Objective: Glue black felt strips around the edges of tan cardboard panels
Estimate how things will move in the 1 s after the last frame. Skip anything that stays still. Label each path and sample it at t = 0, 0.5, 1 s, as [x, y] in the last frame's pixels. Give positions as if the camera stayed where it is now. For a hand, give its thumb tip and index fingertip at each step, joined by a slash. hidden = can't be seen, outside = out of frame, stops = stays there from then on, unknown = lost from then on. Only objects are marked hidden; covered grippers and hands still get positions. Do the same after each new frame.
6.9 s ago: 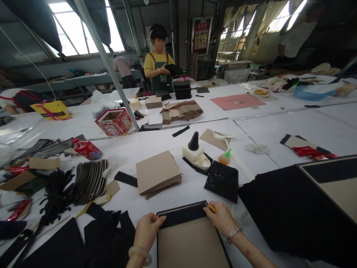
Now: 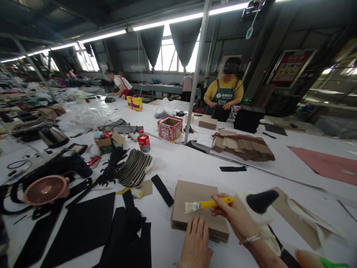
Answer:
yellow-handled glue brush: [209, 203] [195, 182] [233, 188]
left hand: [215, 248]/[208, 222] [210, 238]/[207, 224] [203, 226]/[207, 221]
right hand: [214, 196]/[213, 197] [196, 176]/[196, 178] [231, 187]/[230, 189]

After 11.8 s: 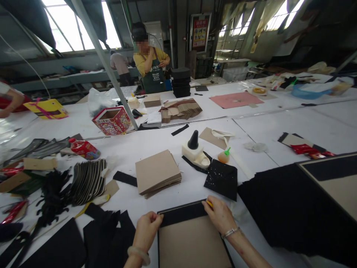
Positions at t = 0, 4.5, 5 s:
yellow-handled glue brush: [210, 203] [237, 211] [227, 164]
tan cardboard panel: [191, 240] [348, 182] [348, 182]
black felt strip: [183, 214] [338, 165] [338, 165]
right hand: [205, 201]/[210, 209] [228, 206]/[233, 220] [228, 154]/[227, 160]

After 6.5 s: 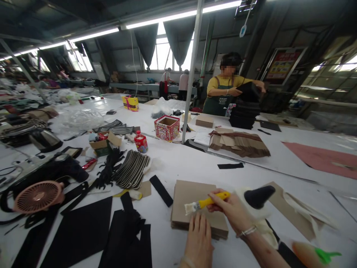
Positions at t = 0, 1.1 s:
yellow-handled glue brush: [208, 202] [231, 186]
left hand: [218, 246]/[209, 219] [199, 222]/[203, 215]
right hand: [210, 193]/[210, 196] [228, 185]/[228, 187]

